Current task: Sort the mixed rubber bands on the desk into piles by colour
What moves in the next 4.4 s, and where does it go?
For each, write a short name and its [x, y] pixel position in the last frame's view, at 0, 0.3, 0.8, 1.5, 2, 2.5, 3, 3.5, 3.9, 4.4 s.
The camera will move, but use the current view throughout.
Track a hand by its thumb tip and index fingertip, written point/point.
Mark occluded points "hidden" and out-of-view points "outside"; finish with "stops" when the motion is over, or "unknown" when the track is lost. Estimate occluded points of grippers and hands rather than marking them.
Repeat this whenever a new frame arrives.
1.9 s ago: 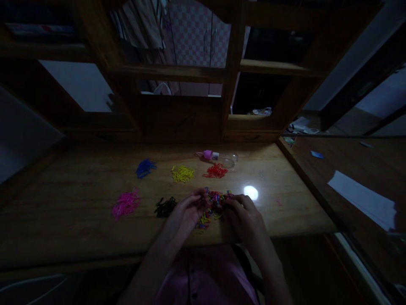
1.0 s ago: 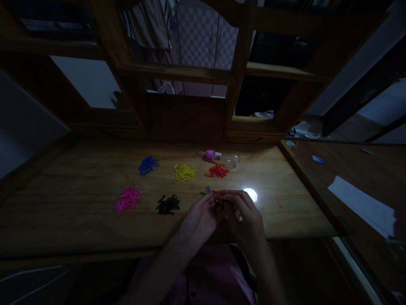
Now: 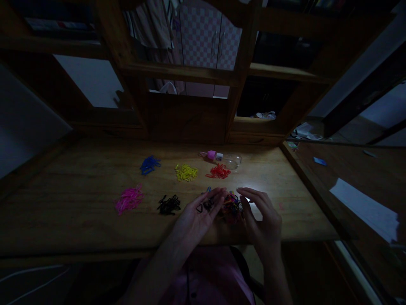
handful of black rubber bands: [206, 205] [194, 199] [196, 200] [203, 204] [217, 213] [216, 209] [216, 212] [158, 200] [166, 202] hidden
yellow rubber band: hidden hidden hidden hidden hidden [230, 203] [232, 208] [239, 200] [235, 193] [190, 171]
left hand: [208, 196]/[213, 190] [196, 191]/[198, 188] [198, 192]/[199, 189] [208, 195]/[214, 189] [224, 199]/[234, 195] [221, 200]/[229, 192] [220, 203]/[230, 195] [153, 190]/[166, 188] [160, 192]/[173, 191] [165, 194]/[173, 191]
right hand: [245, 202]/[237, 193] [238, 209]/[233, 202] [237, 206]/[236, 204] [237, 204]/[240, 203] [231, 211]/[228, 208] [247, 206]/[245, 199] [239, 209]/[233, 207] [243, 205]/[242, 205] [242, 194]/[240, 193] [198, 172]/[195, 172]

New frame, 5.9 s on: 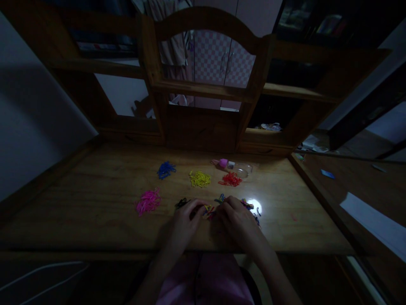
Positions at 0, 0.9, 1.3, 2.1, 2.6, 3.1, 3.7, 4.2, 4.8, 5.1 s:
small bunch of yellow rubber bands: [207, 208] [209, 200] [210, 199] [213, 200] [216, 202] [213, 203] [214, 202] [210, 192] [198, 174] hidden
red rubber band: hidden hidden hidden hidden hidden [214, 196] [234, 177] hidden hidden hidden
blue rubber band: hidden hidden hidden hidden hidden hidden [215, 206] [212, 197] [216, 177] [206, 159]
left hand: [205, 207]/[209, 206] [210, 202]/[208, 200] [210, 199]/[209, 197] unknown
right hand: [223, 212]/[219, 213] [229, 223]/[224, 225] [222, 237]/[216, 236] [227, 208]/[218, 199] [222, 204]/[224, 190] [214, 209]/[221, 192] [238, 178]/[235, 176] [218, 206]/[212, 197] [223, 179]/[220, 179] [210, 159]/[208, 160]

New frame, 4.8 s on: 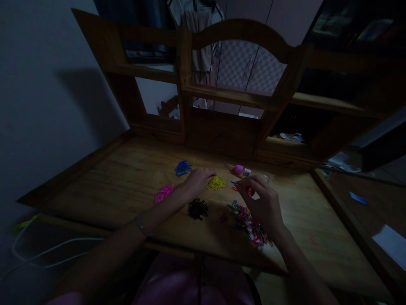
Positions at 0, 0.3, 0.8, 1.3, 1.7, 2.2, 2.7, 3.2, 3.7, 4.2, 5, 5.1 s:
blue rubber band: [233, 183] [224, 163] [189, 158] hidden hidden hidden hidden hidden hidden hidden hidden hidden
red rubber band: hidden hidden hidden [224, 219] [228, 219] [232, 217] [243, 196] [247, 186] hidden hidden hidden hidden
blue rubber band: hidden hidden hidden hidden hidden hidden [256, 209] [266, 209] [263, 205] [235, 189] [198, 173] [198, 173]
left hand: [213, 177]/[217, 177] [211, 175]/[215, 176] [201, 192]/[213, 185] [221, 224]/[224, 219] [224, 221]/[226, 224] [232, 219]/[233, 222] [241, 199]/[240, 201] [246, 187]/[247, 187] [238, 202]/[242, 206] [230, 222]/[243, 209] [229, 226]/[238, 224] [230, 230]/[240, 231]
right hand: [241, 186]/[238, 185] [228, 163]/[226, 164] [195, 159]/[192, 157] [268, 191]/[263, 190] [275, 214]/[270, 212] [245, 224]/[238, 220] [268, 216]/[262, 209] [279, 216]/[273, 212] [272, 211]/[270, 205] [241, 191]/[238, 189] [276, 195]/[270, 192] [285, 210]/[279, 204]

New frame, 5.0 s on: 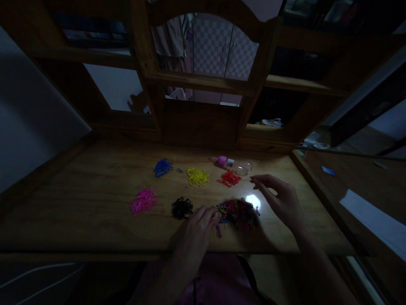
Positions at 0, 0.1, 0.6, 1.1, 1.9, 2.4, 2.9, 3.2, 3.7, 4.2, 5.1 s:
left hand: [215, 220]/[223, 217] [216, 225]/[226, 223] [222, 220]/[225, 226] [224, 216]/[229, 216] [235, 211]/[238, 205] [243, 221]/[242, 216] [238, 218]/[237, 213] [237, 215]/[237, 214] [240, 218]/[240, 211] [238, 214]/[238, 214] [234, 213]/[237, 205]
right hand: [256, 183]/[252, 180] [266, 196]/[261, 191] [257, 219]/[251, 215] [240, 209]/[231, 197] [258, 208]/[255, 209] [271, 214]/[268, 213] [270, 214]/[268, 213] [269, 214]/[267, 213] [266, 213]/[264, 213] stops

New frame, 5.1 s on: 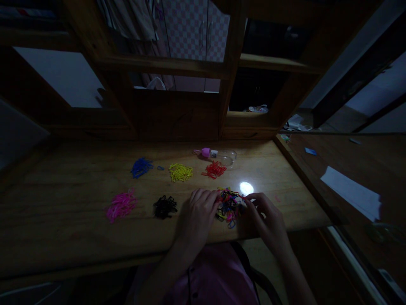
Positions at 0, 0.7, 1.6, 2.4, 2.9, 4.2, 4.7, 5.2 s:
small bunch of red rubber bands: hidden [218, 194] [219, 201] [228, 203] [225, 195] [214, 161] hidden hidden
left hand: [219, 204]/[222, 196] [216, 195]/[218, 195] [220, 201]/[222, 194] [229, 204]/[231, 199] [227, 198]/[231, 195] [216, 152]/[218, 149] [186, 224]/[181, 231] [150, 235]/[151, 235]
right hand: [250, 203]/[247, 201] [248, 203]/[246, 202] [247, 205]/[244, 203] [234, 209]/[227, 206] [228, 214]/[224, 212] [257, 214]/[255, 208] unknown

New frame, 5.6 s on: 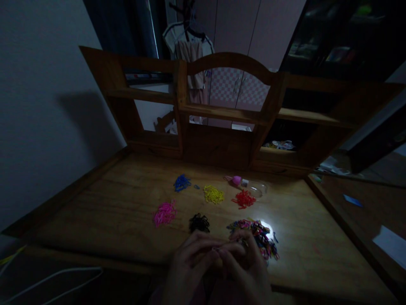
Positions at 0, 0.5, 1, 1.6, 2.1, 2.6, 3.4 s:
pink rubber band: [215, 249] [163, 210] hidden hidden hidden hidden hidden
left hand: [218, 250]/[222, 248] [164, 213]/[165, 213] [177, 216]/[173, 218] [197, 201]/[204, 194] [197, 196]/[204, 193] [190, 187]/[193, 190] [246, 244]/[250, 243]
right hand: [223, 249]/[232, 242] [256, 234]/[255, 228] [317, 241]/[309, 242] [312, 242]/[303, 242] unknown

